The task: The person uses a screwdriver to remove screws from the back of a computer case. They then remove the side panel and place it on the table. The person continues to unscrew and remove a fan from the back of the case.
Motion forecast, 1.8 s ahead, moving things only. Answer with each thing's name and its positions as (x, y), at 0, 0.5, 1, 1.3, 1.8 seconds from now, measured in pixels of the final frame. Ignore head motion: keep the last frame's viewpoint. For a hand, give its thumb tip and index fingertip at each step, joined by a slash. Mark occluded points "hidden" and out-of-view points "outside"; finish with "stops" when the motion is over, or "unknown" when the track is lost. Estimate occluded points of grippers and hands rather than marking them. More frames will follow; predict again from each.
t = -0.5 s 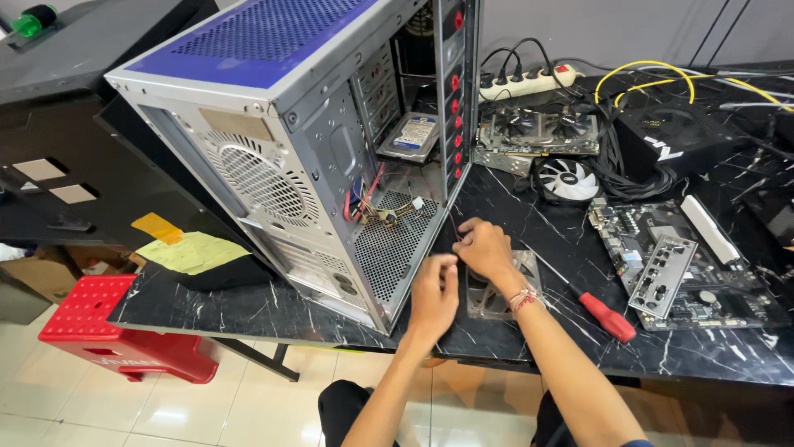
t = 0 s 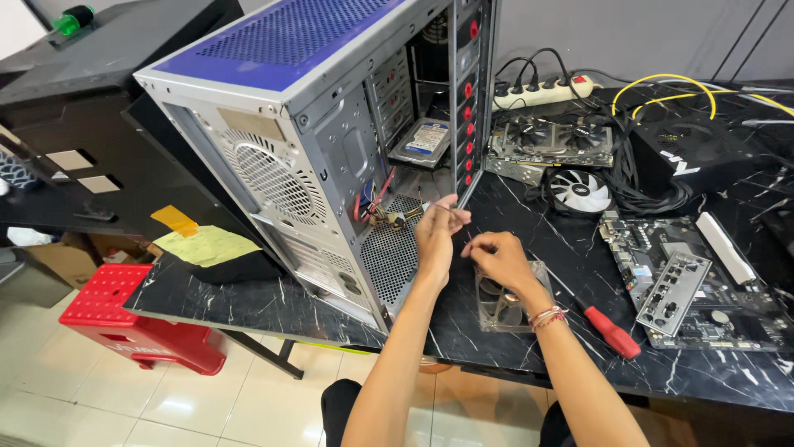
thin red and black fan cable: (466, 232) (461, 238) (456, 244) (447, 236) (446, 243)
left hand: (447, 210)/(457, 201) (495, 278)/(498, 300) (438, 269)/(441, 245) (406, 226)/(415, 237) (434, 237)/(425, 230)
right hand: (473, 258)/(465, 260) (462, 215)/(439, 244) (452, 238)/(449, 237) (460, 248)/(458, 249) (454, 258)/(456, 261)

